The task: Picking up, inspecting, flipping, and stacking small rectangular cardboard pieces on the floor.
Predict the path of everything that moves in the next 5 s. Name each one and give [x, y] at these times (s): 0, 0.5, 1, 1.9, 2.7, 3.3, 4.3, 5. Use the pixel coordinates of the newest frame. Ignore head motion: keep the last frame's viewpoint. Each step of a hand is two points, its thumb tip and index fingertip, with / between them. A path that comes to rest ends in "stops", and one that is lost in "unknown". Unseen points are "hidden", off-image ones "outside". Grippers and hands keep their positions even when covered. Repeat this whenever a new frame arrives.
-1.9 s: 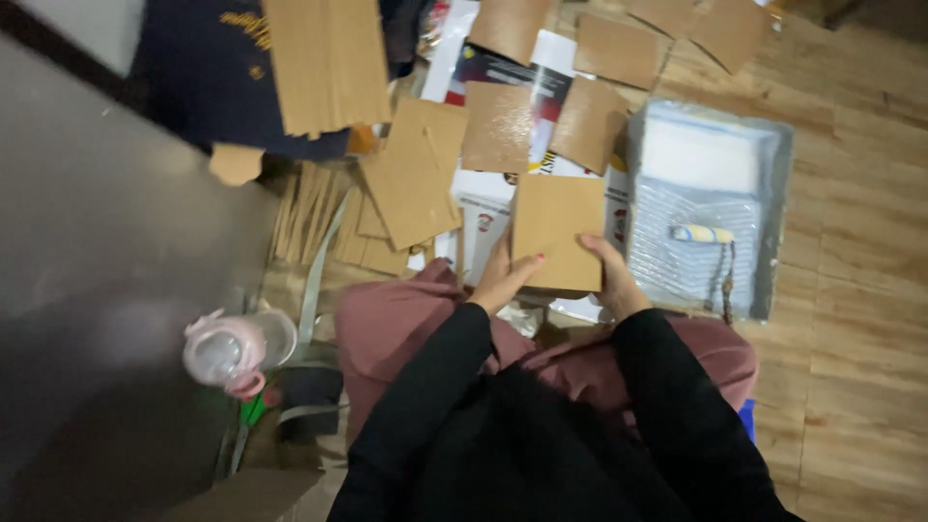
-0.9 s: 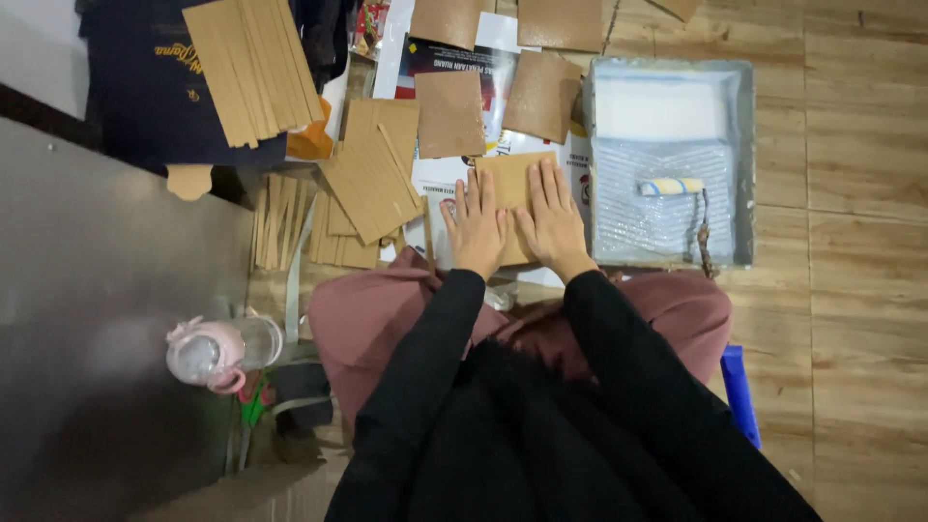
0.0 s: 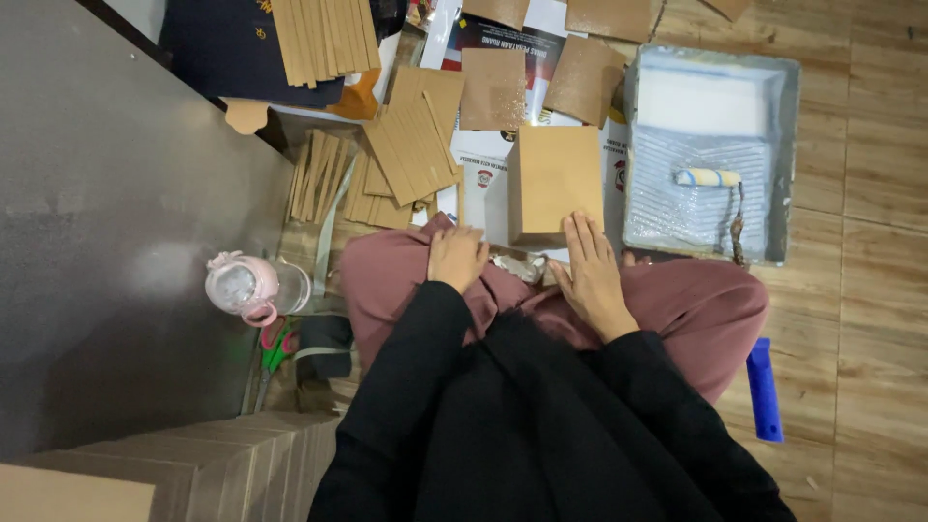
scored cardboard sheet: [412, 151] [412, 151] [411, 147] [418, 168] [424, 178] [424, 178] [550, 173] [558, 183]
bunch of thin cardboard strips: hidden hidden hidden [429, 165] [435, 175] [435, 175] [563, 172] [574, 181]
left hand: [489, 245]/[483, 235] [463, 208]/[457, 195] [396, 177]/[376, 161] [394, 177]/[373, 165] [394, 183]/[386, 178] [393, 180]/[385, 175] [506, 184]/[503, 161] [556, 241]/[513, 169]
right hand: [549, 265]/[567, 219] [551, 260]/[565, 217] [459, 189]/[457, 164] [453, 193]/[460, 182] [459, 202]/[465, 200] [460, 201]/[463, 198] [591, 211]/[597, 204] [598, 216]/[607, 205]

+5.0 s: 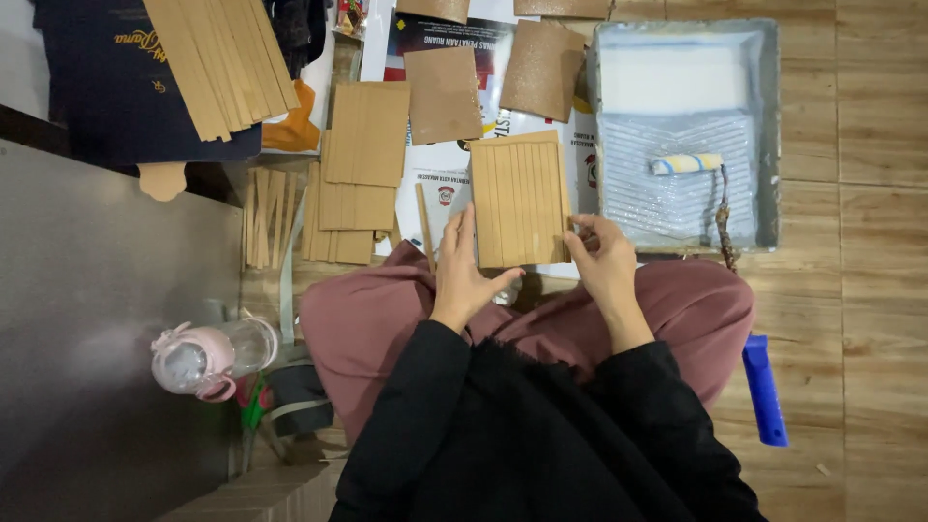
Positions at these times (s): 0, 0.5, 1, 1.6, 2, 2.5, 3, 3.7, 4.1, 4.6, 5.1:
bunch of thin cardboard strips: [535, 203] [533, 202] [534, 202] [533, 202] [533, 202] [534, 201] [536, 200] [548, 190] [566, 172] [474, 174] [430, 217]
left hand: [521, 274]/[465, 201] [517, 269]/[472, 199] [517, 270]/[470, 201] [514, 274]/[467, 203] [514, 272]/[467, 203] [513, 269]/[466, 202] [507, 268]/[462, 204] [488, 279]/[446, 221] [487, 279]/[447, 223] [408, 261]/[385, 232] [351, 259]/[314, 233]
right hand: [567, 234]/[576, 221] [560, 244]/[571, 218] [541, 252]/[575, 208] [519, 266]/[564, 212] [520, 267]/[562, 212] [524, 268]/[561, 211] [532, 263]/[565, 210] [557, 239]/[585, 197] [578, 230]/[585, 195] [481, 240]/[490, 211] [440, 307]/[444, 275]

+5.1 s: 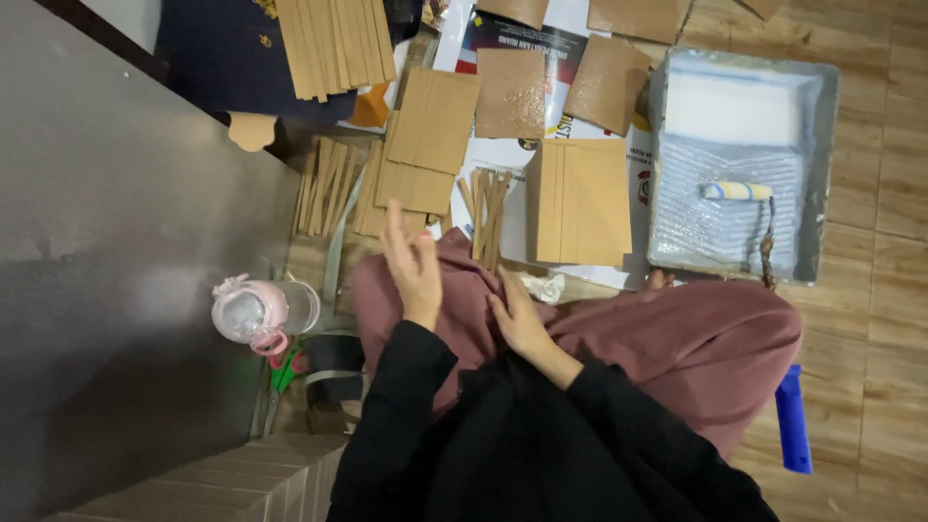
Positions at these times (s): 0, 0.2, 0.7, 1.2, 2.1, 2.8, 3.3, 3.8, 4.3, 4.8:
scored cardboard sheet: [583, 204] [583, 204] [583, 204] [586, 206] [448, 186] [415, 178] stops
scored cardboard sheet: [335, 39] [335, 39] [335, 39] [335, 39] [335, 39] [335, 39] [348, 21] [542, 179] [579, 213] [582, 213]
bunch of thin cardboard strips: [351, 38] [351, 38] [351, 38] [351, 38] [351, 38] [351, 38] [363, 21] [557, 177] [592, 211] [592, 206]
left hand: [424, 233]/[391, 203] [457, 235]/[437, 201] [527, 252]/[525, 224] [528, 250]/[527, 224] [395, 222]/[396, 204] [358, 201]/[344, 182] [378, 211]/[365, 189] [392, 216]/[378, 194] [535, 261]/[519, 218] [561, 280]/[565, 231]
right hand: [491, 294]/[497, 264] [508, 306]/[495, 289] [649, 258]/[649, 242] [622, 266]/[627, 251] [477, 248]/[480, 238] [414, 100]/[414, 101] [414, 83]/[411, 79] [599, 231]/[598, 224] [631, 258]/[630, 252] [571, 277]/[571, 249]

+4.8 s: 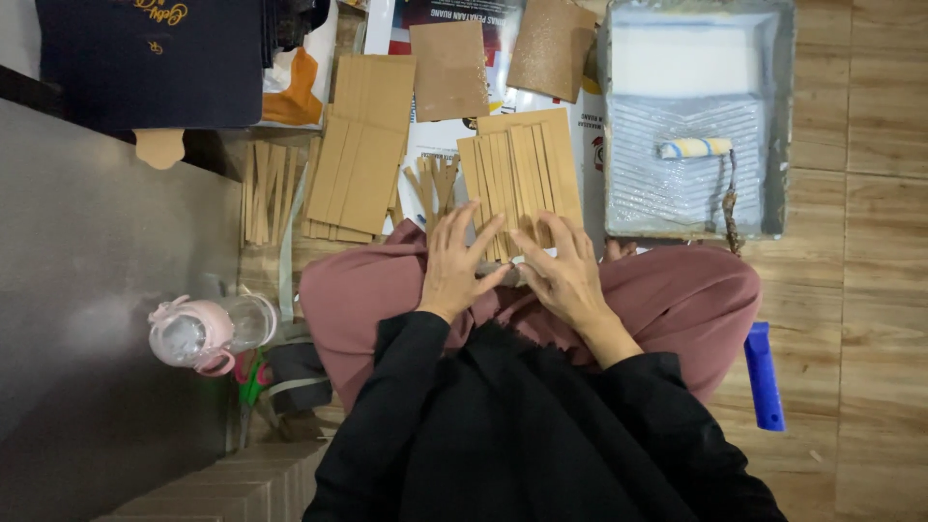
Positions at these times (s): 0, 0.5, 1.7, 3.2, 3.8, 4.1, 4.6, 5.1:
single thin cardboard strip: hidden hidden hidden hidden [542, 229] [487, 238] [516, 197] [506, 204]
left hand: [509, 264]/[504, 215] [504, 256]/[488, 205] [499, 267]/[478, 202] [496, 268]/[473, 205] [496, 263]/[472, 201] [495, 263]/[475, 199] [495, 262]/[475, 200] [483, 248]/[468, 196]
right hand: [516, 261]/[511, 232] [502, 265]/[501, 237] [498, 256]/[495, 241] [532, 219]/[539, 211] [558, 233]/[554, 227] [514, 251]/[513, 224] [534, 221]/[547, 204] [526, 219]/[528, 202]

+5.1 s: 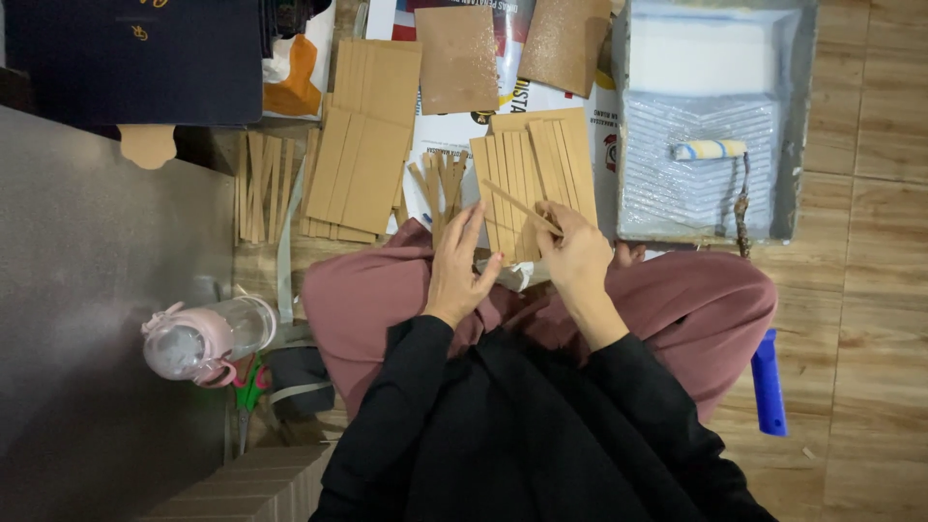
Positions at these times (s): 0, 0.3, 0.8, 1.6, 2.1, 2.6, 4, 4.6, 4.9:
single thin cardboard strip: [521, 207] [517, 199] [519, 202] [517, 220] [517, 244] [515, 244] [543, 196] [645, 176] [639, 174]
left hand: [499, 254]/[484, 200] [489, 244]/[479, 197] [519, 270]/[479, 197] stops
right hand: [542, 224]/[544, 205] [531, 224]/[538, 200] [545, 237]/[545, 213] [535, 247]/[536, 226] [528, 267]/[537, 231] [526, 265]/[534, 234] [543, 221]/[570, 221] [604, 206]/[614, 218] [592, 209]/[610, 187]

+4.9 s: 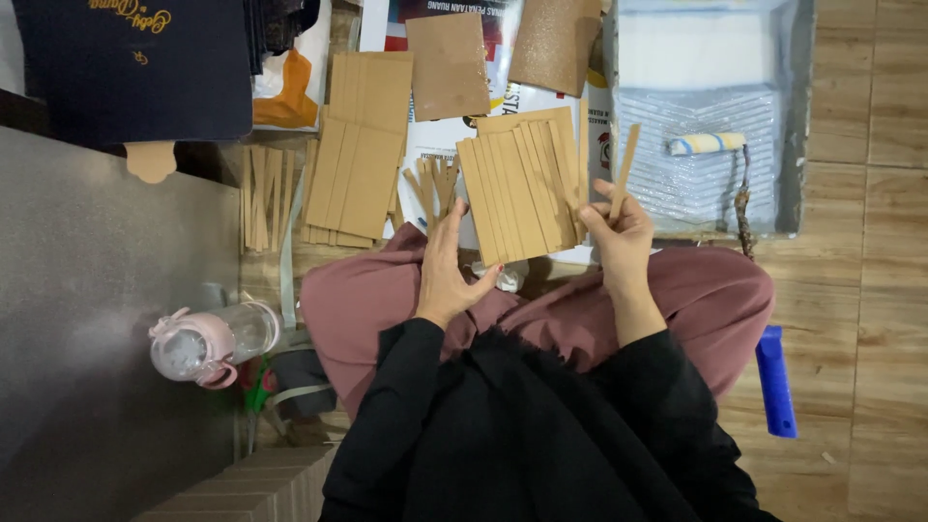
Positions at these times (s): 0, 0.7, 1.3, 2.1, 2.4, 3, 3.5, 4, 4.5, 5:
bunch of thin cardboard strips: [542, 183] [542, 183] [540, 179] [544, 179] [545, 171] [585, 139] [422, 265] [399, 267] [395, 210] [395, 210]
single thin cardboard strip: [625, 171] [640, 155] hidden hidden hidden hidden hidden hidden hidden hidden
left hand: [500, 268]/[458, 199] [499, 266]/[458, 199] [497, 266]/[456, 199] [498, 268]/[456, 200] [497, 270]/[455, 202] [492, 271]/[446, 205] [403, 240]/[436, 210] [375, 207]/[383, 194] [377, 219]/[357, 192] [467, 208]/[450, 162]
right hand: [579, 207]/[597, 185] [637, 195]/[615, 190] [566, 195]/[570, 189] [555, 185]/[578, 173] [528, 190]/[579, 161] [584, 172]/[600, 167] [434, 281]/[434, 284] [428, 271]/[424, 280] [442, 294]/[434, 278] [532, 276]/[539, 248]

